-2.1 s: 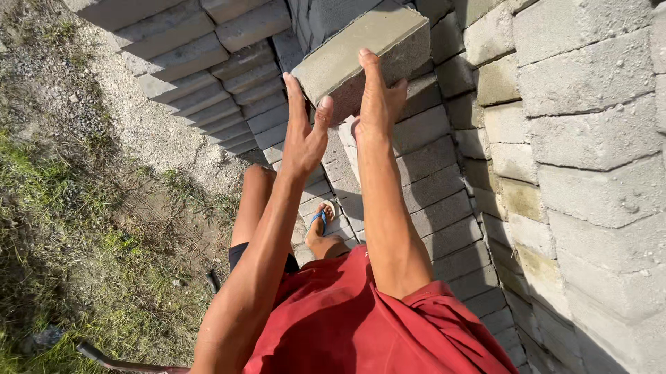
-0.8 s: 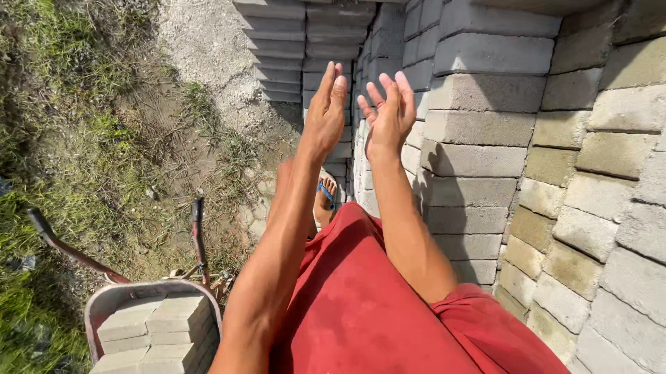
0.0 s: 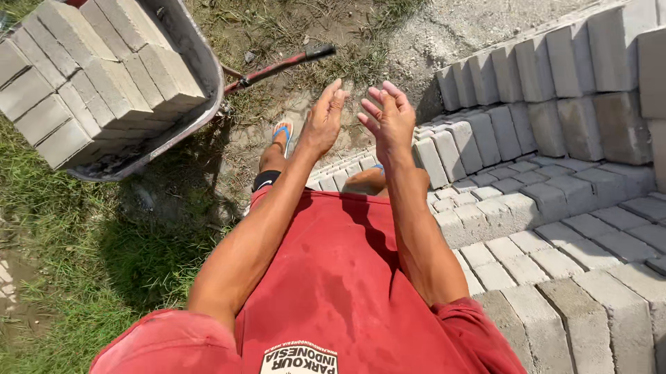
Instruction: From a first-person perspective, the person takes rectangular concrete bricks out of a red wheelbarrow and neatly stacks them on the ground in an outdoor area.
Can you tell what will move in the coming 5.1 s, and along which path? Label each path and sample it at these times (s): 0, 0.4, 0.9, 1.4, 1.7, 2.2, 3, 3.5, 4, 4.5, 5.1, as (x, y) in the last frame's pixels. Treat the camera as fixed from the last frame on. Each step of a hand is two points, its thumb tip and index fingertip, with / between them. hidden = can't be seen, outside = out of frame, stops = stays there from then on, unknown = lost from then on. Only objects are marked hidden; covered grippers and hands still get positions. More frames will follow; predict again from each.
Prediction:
gray concrete brick: (118, 89) (118, 89) (118, 89) (102, 72) (112, 73) (194, 42) (491, 175) outside outside outside outside
left hand: (341, 93)/(341, 80) (189, 71)/(197, 67) (101, 99)/(97, 95) (116, 82)/(79, 91) (102, 93)/(90, 84) (171, 21)/(184, 43) (515, 122)/(514, 141) outside outside outside (359, 162)/(353, 166)
right hand: (382, 94)/(384, 84) (207, 63)/(214, 56) (96, 77)/(105, 71) (74, 68)/(102, 56) (95, 75)/(118, 61) (128, 17)/(187, 18) (502, 178)/(495, 198) outside outside outside (330, 150)/(325, 156)

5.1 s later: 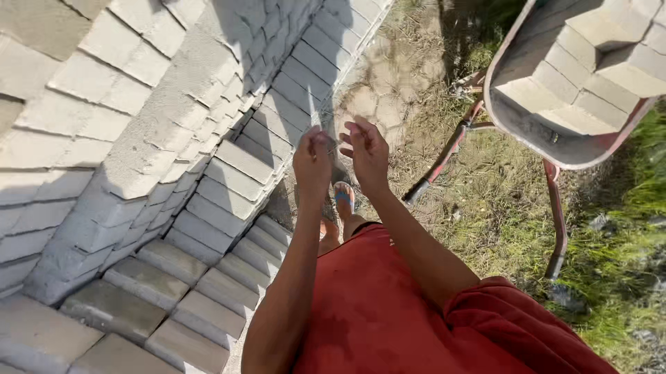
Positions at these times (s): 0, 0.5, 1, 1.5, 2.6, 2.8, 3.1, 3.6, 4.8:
gray concrete brick: (637, 71) (637, 71) (637, 71) (638, 84) (272, 293) (173, 321) outside outside hidden
left hand: (319, 137)/(319, 129) (536, 136)/(533, 131) (621, 67)/(608, 65) (615, 83)/(600, 78) (241, 315)/(263, 295) outside/(132, 349) outside outside (408, 176)/(404, 171)
right hand: (354, 131)/(354, 120) (564, 171)/(573, 165) (632, 88)/(651, 74) (630, 102)/(643, 79) (280, 326)/(263, 259) (172, 348)/(161, 266) outside outside (438, 172)/(438, 158)

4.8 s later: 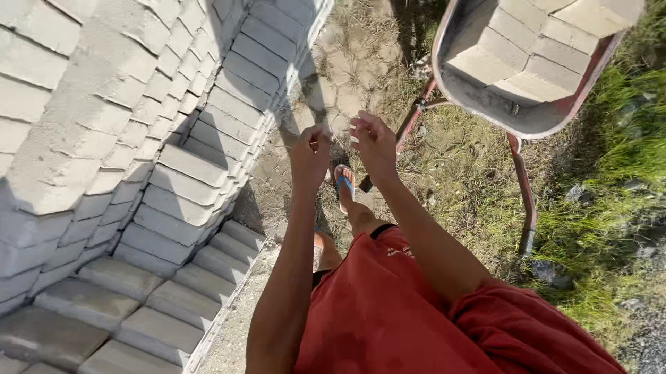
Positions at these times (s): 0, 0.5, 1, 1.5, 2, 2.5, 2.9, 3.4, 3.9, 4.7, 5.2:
gray concrete brick: outside outside outside outside (418, 35) (243, 239) outside outside outside hidden hidden
left hand: (327, 136)/(326, 132) (527, 2)/outside outside outside (391, 60)/(393, 69) (213, 264)/(246, 250) outside outside outside (353, 127)/(354, 124) (581, 38)/(557, 37)
right hand: (360, 127)/(359, 112) (540, 32)/(550, 18) outside (533, 2)/outside (443, 40)/(452, 11) (242, 259)/(228, 199) outside outside outside (373, 123)/(374, 106) (598, 68)/(604, 55)

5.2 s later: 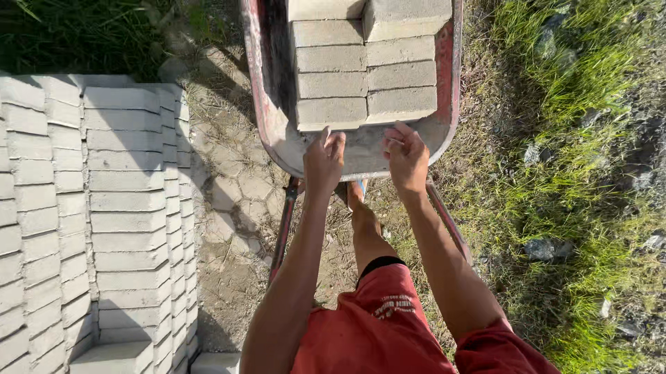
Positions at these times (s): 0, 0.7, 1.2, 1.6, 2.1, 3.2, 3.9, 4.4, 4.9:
gray concrete brick: (408, 17) (399, 25) (349, 66) (148, 322) outside outside hidden hidden hidden
left hand: (346, 136)/(332, 130) (382, 1)/(359, 17) (313, 57)/(287, 72) outside/(117, 363) outside outside outside (241, 300)/(240, 277) (279, 1)/(262, 17)
right hand: (393, 144)/(393, 126) (432, 12)/(440, 19) (385, 37)/(388, 42) (126, 298)/(146, 266) outside outside outside (301, 275)/(304, 253) (336, 20)/(334, 34)

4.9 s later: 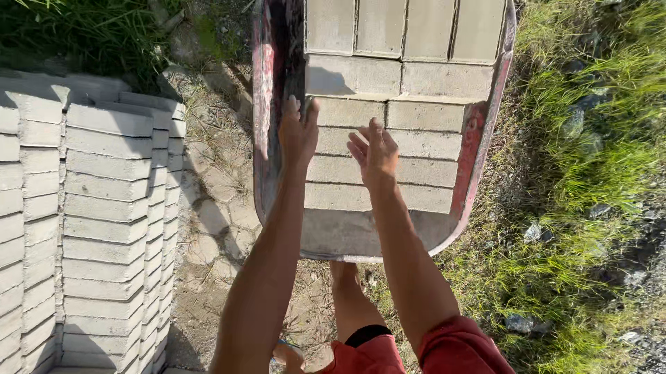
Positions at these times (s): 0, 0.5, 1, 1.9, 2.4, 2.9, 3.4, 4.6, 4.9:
gray concrete brick: (354, 76) (355, 90) (288, 178) outside outside outside outside stops
left hand: (316, 99)/(294, 99) (320, 109)/(307, 95) (236, 185)/(244, 183) outside outside outside outside (373, 248)/(367, 235) (414, 113)/(390, 109)
right hand: (375, 120)/(368, 124) (360, 79)/(359, 104) (266, 186)/(310, 173) outside outside outside outside (414, 245)/(419, 230) (472, 130)/(475, 120)

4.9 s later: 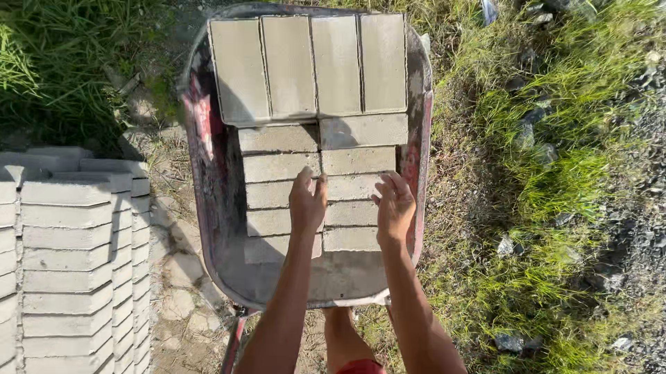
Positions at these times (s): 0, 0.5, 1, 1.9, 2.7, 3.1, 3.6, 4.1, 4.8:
gray concrete brick: (363, 131) (362, 143) (223, 280) outside hidden hidden hidden hidden hidden
left hand: (324, 175)/(308, 170) (337, 127)/(326, 132) (151, 339)/(143, 317) outside unknown
right hand: (382, 183)/(386, 172) (389, 159)/(394, 139) (258, 254)/(282, 250) outside unknown

